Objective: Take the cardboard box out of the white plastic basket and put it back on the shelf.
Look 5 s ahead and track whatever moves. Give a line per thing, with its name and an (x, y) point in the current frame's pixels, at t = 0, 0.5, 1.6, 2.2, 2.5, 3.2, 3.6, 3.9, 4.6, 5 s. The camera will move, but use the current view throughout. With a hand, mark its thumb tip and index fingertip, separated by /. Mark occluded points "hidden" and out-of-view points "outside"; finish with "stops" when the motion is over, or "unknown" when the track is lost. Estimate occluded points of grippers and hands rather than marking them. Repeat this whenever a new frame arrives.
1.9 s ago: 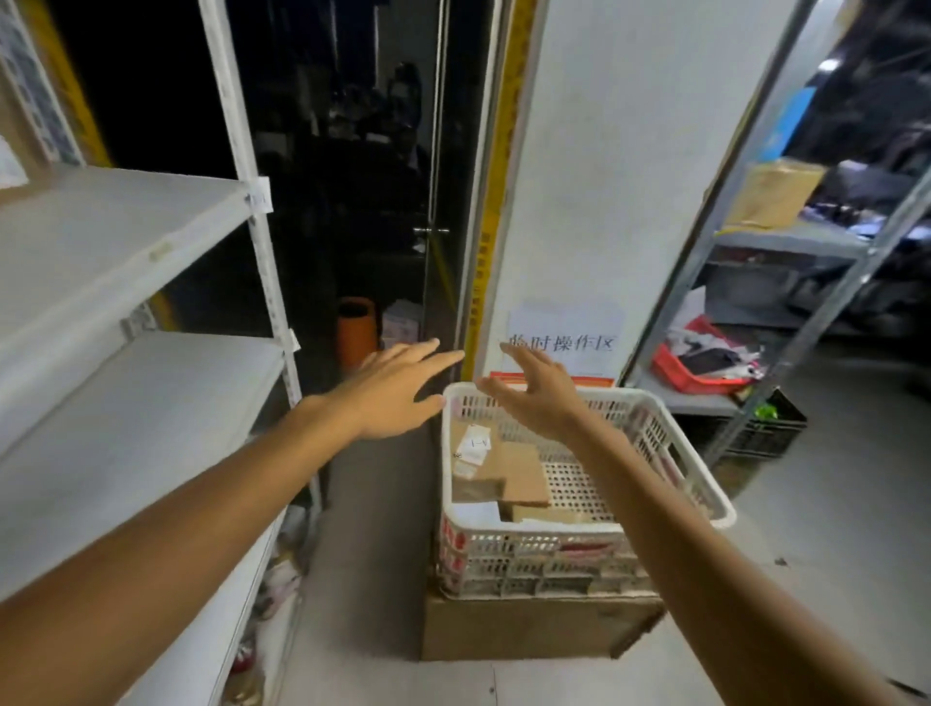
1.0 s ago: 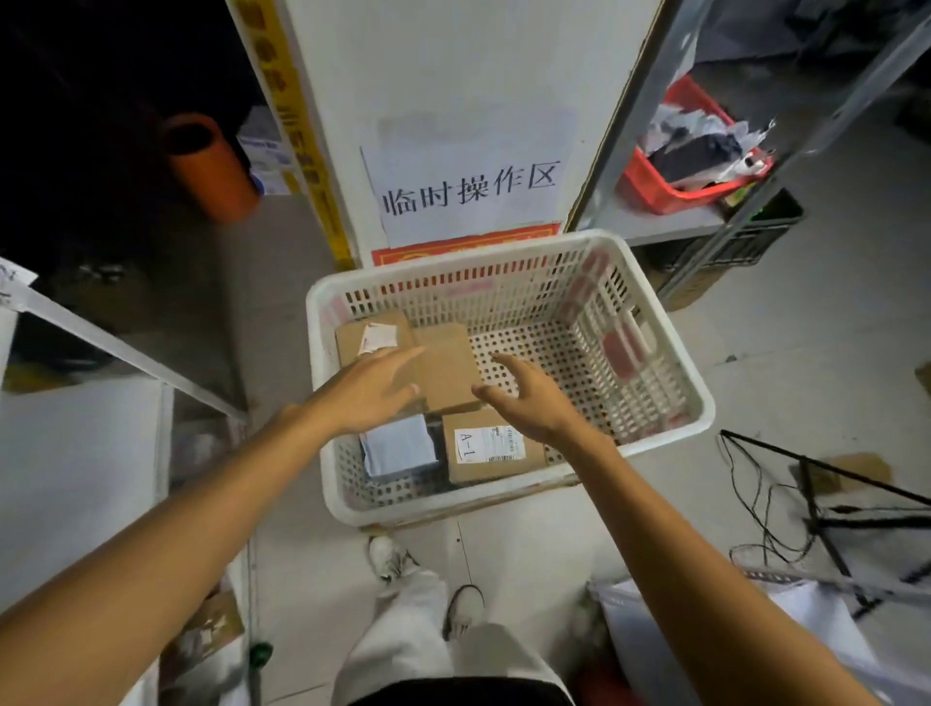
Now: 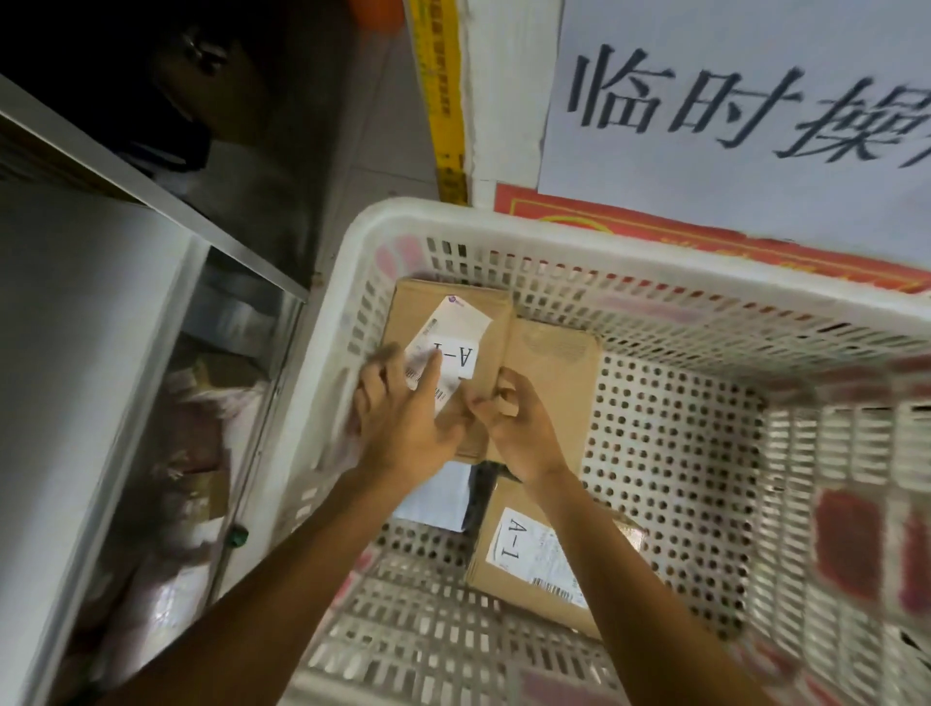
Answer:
cardboard box with A-1 and 0180 stickers: (445, 367) (449, 367) (551, 435) (485, 317) hidden hidden hidden hidden hidden hidden
left hand: (464, 406)/(433, 347) (484, 413)/(454, 353) (477, 482)/(470, 387) (267, 564)/(299, 248) unknown
right hand: (469, 393)/(487, 373) (476, 400)/(493, 384) (567, 495)/(606, 442) (634, 599)/(653, 438) unknown

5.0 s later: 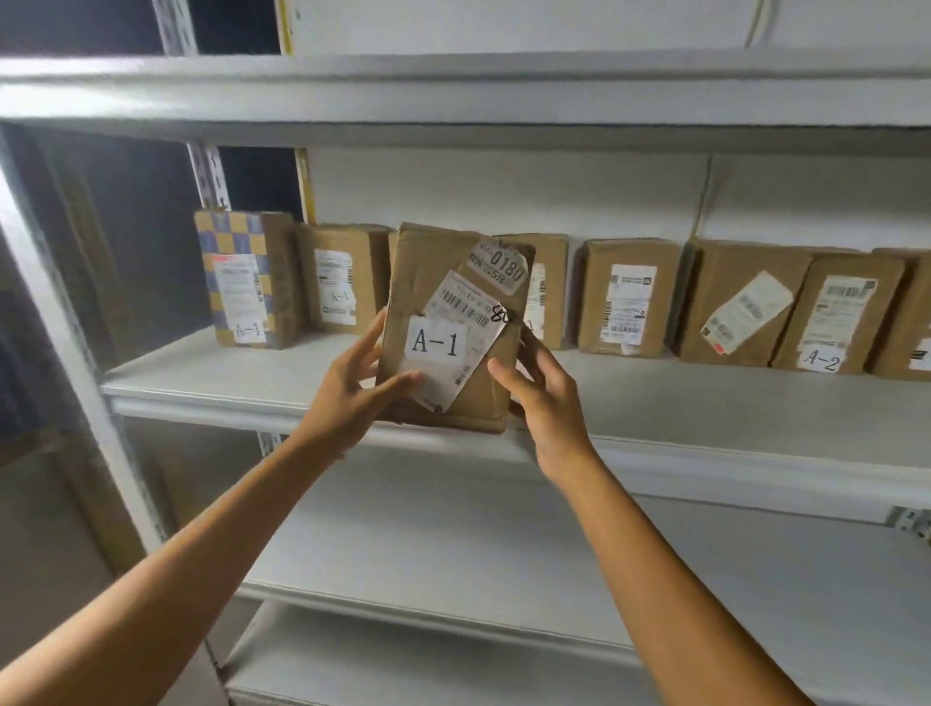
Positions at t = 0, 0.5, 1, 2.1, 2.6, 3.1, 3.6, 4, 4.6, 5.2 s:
cardboard box with A-1 and 0180 stickers: (452, 329) (321, 313) (328, 284) (301, 278) (304, 281) hidden hidden hidden hidden hidden
left hand: (429, 373)/(399, 305) (311, 350)/(284, 295) (315, 330)/(291, 277) (302, 349)/(324, 316) (429, 367)/(454, 329) (778, 439)/(818, 403) outside unknown
right hand: (491, 361)/(501, 326) (375, 346)/(393, 315) (352, 331)/(374, 300) (354, 334)/(366, 320) (462, 371)/(500, 341) (858, 529)/outside outside unknown

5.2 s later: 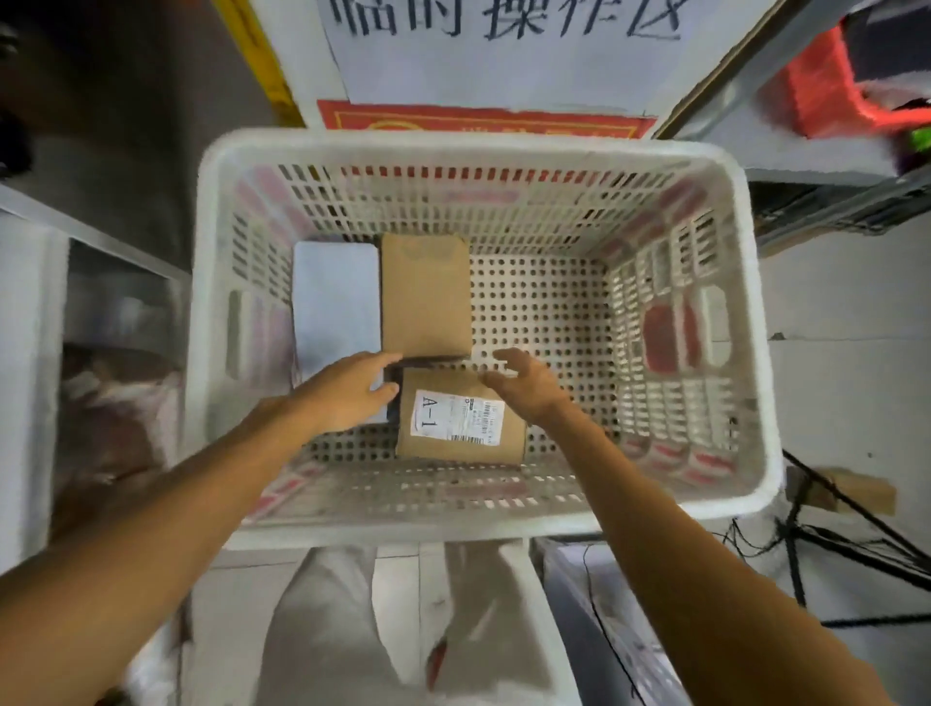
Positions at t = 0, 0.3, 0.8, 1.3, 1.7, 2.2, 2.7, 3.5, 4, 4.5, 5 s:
cardboard box with A-1 shipping label: (461, 416) (464, 411) (508, 409) (522, 400) (545, 355) (522, 367) (362, 426) hidden hidden hidden hidden
left hand: (396, 384)/(398, 348) (424, 391)/(417, 356) (470, 387)/(463, 360) (488, 381)/(464, 348) (502, 332)/(475, 280) (454, 366)/(407, 320) (261, 527)/(243, 385) unknown
right hand: (480, 371)/(495, 350) (510, 383)/(532, 354) (531, 392)/(560, 378) (547, 382)/(556, 381) (590, 333)/(600, 320) (581, 313)/(585, 290) (460, 428)/(449, 350) unknown

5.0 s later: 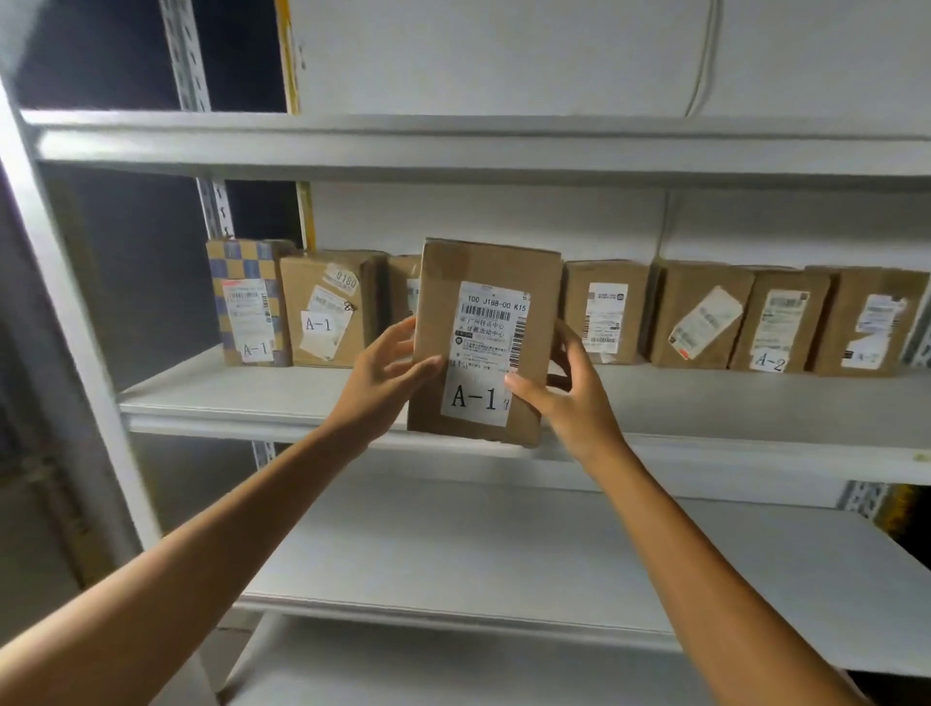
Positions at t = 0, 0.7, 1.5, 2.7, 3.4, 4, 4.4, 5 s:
cardboard box with A-1 shipping label: (484, 342) (429, 321) (410, 312) hidden hidden hidden hidden hidden
left hand: (452, 351)/(432, 311) (389, 351)/(385, 321) (397, 368)/(415, 343) outside outside outside outside outside
right hand: (506, 373)/(544, 315) (443, 342)/(462, 327) (438, 346)/(445, 338) outside unknown

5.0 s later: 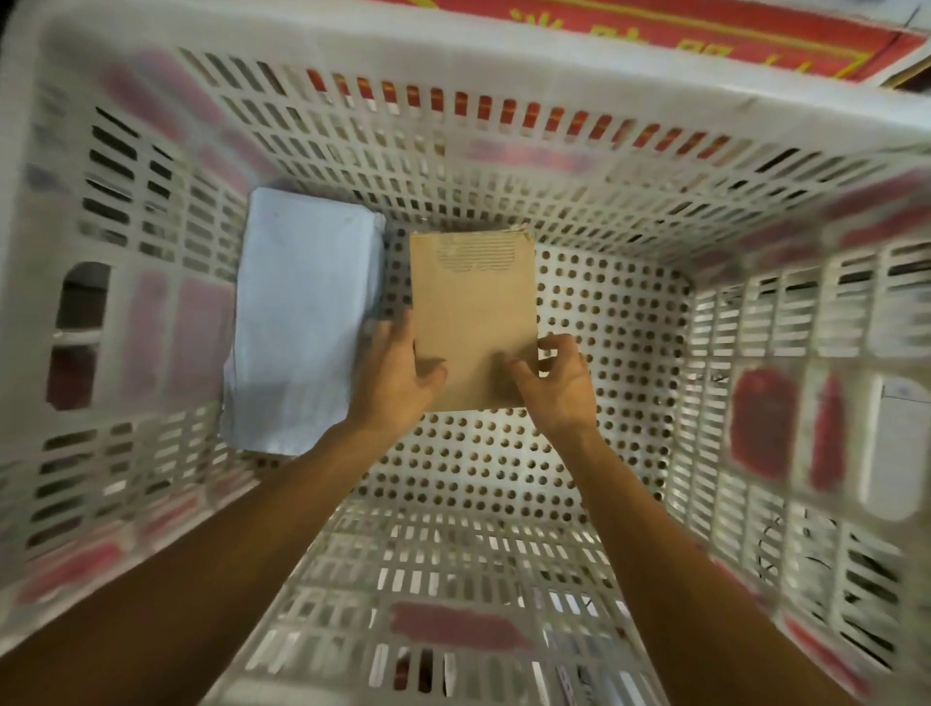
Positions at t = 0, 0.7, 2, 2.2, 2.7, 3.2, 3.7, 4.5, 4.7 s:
cardboard box with torn edge: (474, 319) (476, 318) (387, 290) (370, 283) (210, 269) hidden hidden hidden hidden
right hand: (509, 353)/(540, 341) (507, 336)/(529, 299) unknown

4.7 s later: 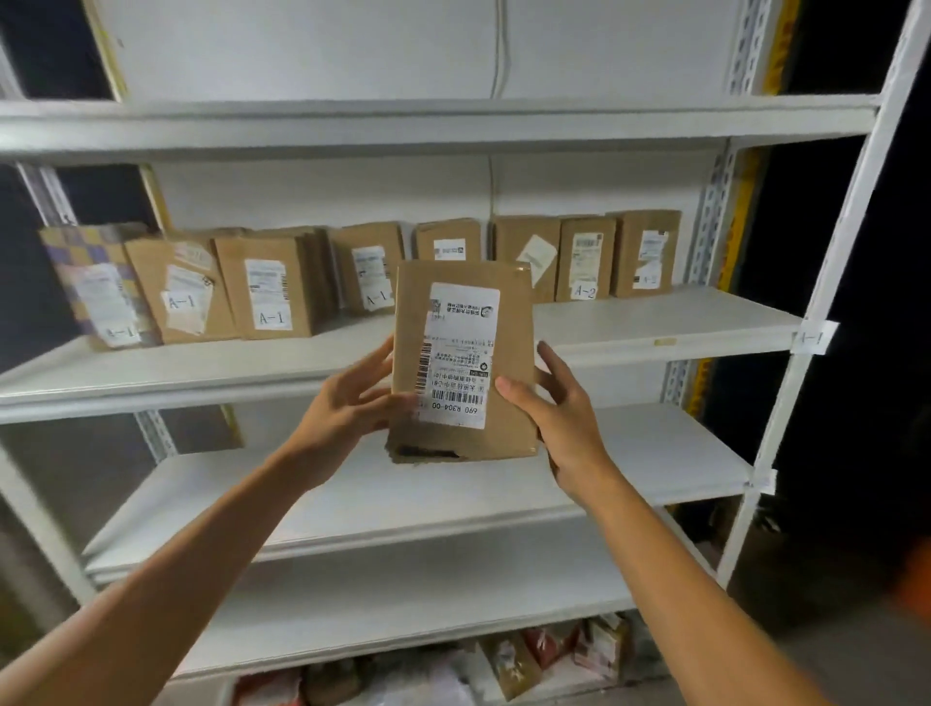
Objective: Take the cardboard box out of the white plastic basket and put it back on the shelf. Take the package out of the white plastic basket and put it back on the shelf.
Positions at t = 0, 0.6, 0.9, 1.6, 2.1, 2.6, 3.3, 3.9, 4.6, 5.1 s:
cardboard box with torn edge: (463, 360) (358, 307) (348, 286) (364, 270) (366, 271) (364, 271) hidden hidden hidden hidden
left hand: (418, 402)/(412, 334) (325, 345)/(310, 287) (324, 314)/(310, 265) (347, 302)/(328, 255) (345, 316)/(347, 276) (393, 329)/(402, 303) (703, 446)/(719, 408) outside outside outside
right hand: (498, 384)/(528, 340) (394, 321)/(407, 295) (372, 300)/(401, 282) (379, 289)/(403, 262) (382, 298)/(401, 263) (423, 326)/(436, 305) (742, 456)/(775, 431) outside outside outside

